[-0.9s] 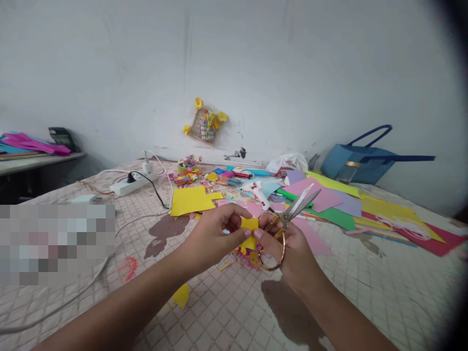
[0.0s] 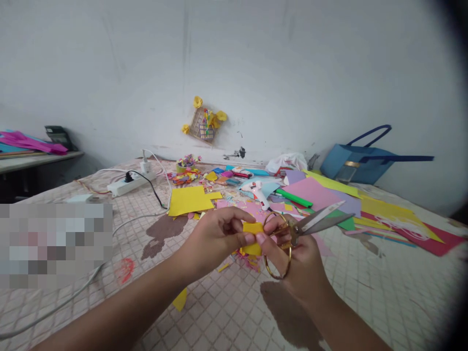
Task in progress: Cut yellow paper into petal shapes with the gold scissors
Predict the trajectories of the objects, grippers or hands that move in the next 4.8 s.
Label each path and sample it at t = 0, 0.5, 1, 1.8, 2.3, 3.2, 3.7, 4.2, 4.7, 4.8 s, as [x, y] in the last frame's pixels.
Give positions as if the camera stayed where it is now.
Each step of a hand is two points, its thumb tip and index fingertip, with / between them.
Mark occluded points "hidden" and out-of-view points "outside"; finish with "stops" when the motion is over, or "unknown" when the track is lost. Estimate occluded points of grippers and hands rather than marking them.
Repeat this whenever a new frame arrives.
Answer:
gold scissors: [294, 232] [297, 249] [303, 235] [276, 230] [284, 226] [287, 225] [256, 241] [257, 241] [257, 247] [257, 247]
small yellow paper piece: [252, 237] [254, 238] [253, 245] [243, 226] [251, 218] [247, 222] [229, 201] [239, 214] [239, 216] [238, 219]
left hand: [258, 237]/[254, 222] [257, 233]/[254, 246] [254, 235]/[248, 249] [245, 221]/[239, 231] [254, 229]/[248, 231] [253, 227]/[244, 232] [236, 207]/[234, 207] [250, 222]/[248, 217] [257, 232]/[253, 225] [255, 232]/[252, 225]
right hand: [258, 235]/[267, 235] [260, 238]/[270, 242] [262, 230]/[275, 233] [246, 238]/[261, 236] [251, 233]/[266, 231] [254, 228]/[264, 229] [240, 247]/[246, 252] [241, 254]/[242, 254] [242, 258]/[243, 253] [240, 260]/[240, 253]

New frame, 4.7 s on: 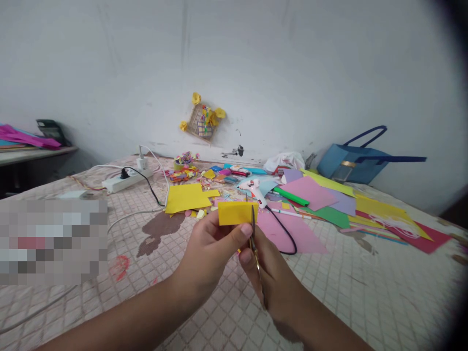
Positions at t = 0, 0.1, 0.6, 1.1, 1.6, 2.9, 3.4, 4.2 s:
gold scissors: [254, 244] [254, 244] [253, 244] [254, 242] [251, 245] [247, 247] [257, 235] [254, 240]
small yellow paper piece: [237, 213] [236, 216] [237, 215] [238, 215] [234, 216] [230, 222] [246, 209] [241, 214]
left hand: [255, 229]/[250, 222] [253, 228]/[249, 222] [252, 227]/[251, 226] [253, 232]/[252, 234] [241, 233]/[239, 237] [229, 242]/[227, 244] [254, 228]/[248, 241] [243, 223]/[233, 241]
right hand: [239, 255]/[240, 249] [237, 257]/[237, 249] [235, 256]/[237, 247] [238, 252]/[238, 248] [235, 250]/[241, 255] [233, 255]/[240, 261] [245, 244]/[240, 255] [240, 246]/[243, 255]

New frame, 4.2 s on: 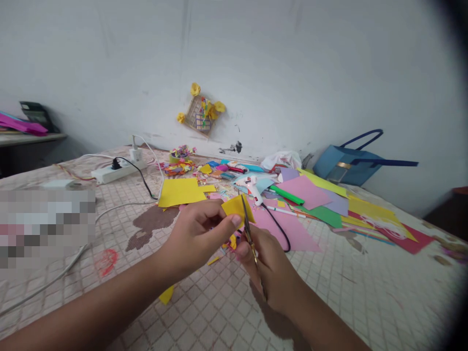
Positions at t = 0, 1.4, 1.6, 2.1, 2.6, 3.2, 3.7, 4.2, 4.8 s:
gold scissors: [249, 237] [241, 239] [240, 240] [239, 248] [246, 242] [250, 236] [247, 238] [245, 239] [243, 242]
small yellow paper piece: [237, 210] [229, 218] [228, 219] [226, 227] [232, 221] [239, 214] [236, 218] [232, 221] [227, 223]
left hand: [239, 219]/[228, 237] [228, 228]/[219, 238] [226, 231]/[215, 240] [223, 238]/[211, 245] [232, 230]/[216, 241] [243, 223]/[230, 243] [237, 228]/[218, 242] [232, 232]/[216, 245] [220, 233]/[201, 240]
right hand: [235, 242]/[238, 251] [229, 251]/[232, 252] [228, 251]/[232, 253] [226, 256]/[239, 265] [230, 251]/[234, 254] [234, 246]/[238, 252] [231, 249]/[237, 254] [235, 249]/[240, 256] [231, 251]/[238, 259]

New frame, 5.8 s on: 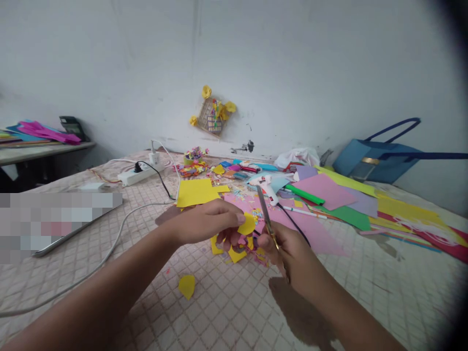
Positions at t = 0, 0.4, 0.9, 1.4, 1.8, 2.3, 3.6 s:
gold scissors: [275, 231] [291, 221] [288, 218] [290, 221] [286, 222] [289, 217] [296, 208]
small yellow paper piece: [247, 224] [251, 231] [256, 233] [255, 229] [256, 229] [258, 226] [191, 314]
left hand: [246, 221]/[237, 243] [252, 237]/[250, 250] [258, 246]/[262, 226] [258, 237]/[267, 226] [262, 244]/[269, 226] [256, 214]/[257, 217] [238, 262]/[225, 248]

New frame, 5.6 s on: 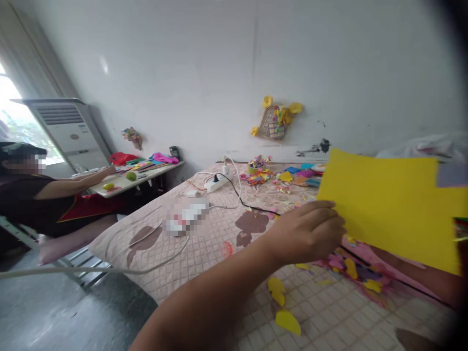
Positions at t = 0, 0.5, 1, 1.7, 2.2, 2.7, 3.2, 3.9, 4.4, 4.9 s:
gold scissors: hidden hidden outside [381, 275] [393, 264] [382, 258] [379, 254] [399, 262] [390, 267] [392, 267]
notched yellow paper sheet: [388, 207] [395, 207] [383, 220] [354, 159] [372, 176] [360, 176] [360, 173] [316, 154] [321, 178] [344, 186]
left hand: [343, 234]/[348, 229] [330, 217]/[332, 188] [347, 221]/[347, 214] [305, 175]/[299, 171] [330, 188]/[328, 187] [329, 186]/[324, 182] [327, 188]/[322, 183] [309, 177]/[295, 161] [344, 204]/[356, 193] [362, 221]/[370, 197]

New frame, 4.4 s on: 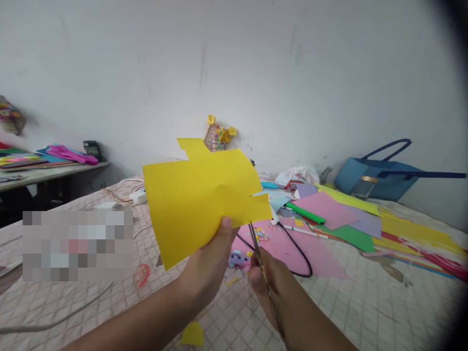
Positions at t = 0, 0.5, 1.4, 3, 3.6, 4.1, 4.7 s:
gold scissors: [259, 258] [260, 258] [261, 257] [299, 241] [303, 232] [257, 273] [259, 270]
notched yellow paper sheet: [203, 198] [213, 204] hidden hidden [233, 193] [217, 191] [220, 193]
left hand: [232, 216]/[243, 206] [241, 227]/[249, 209] unknown
right hand: [247, 265]/[249, 276] [246, 273]/[249, 281] [244, 267]/[245, 280] [283, 249]/[274, 250] [292, 240]/[279, 252] [251, 301]/[259, 309] [243, 280]/[248, 300]

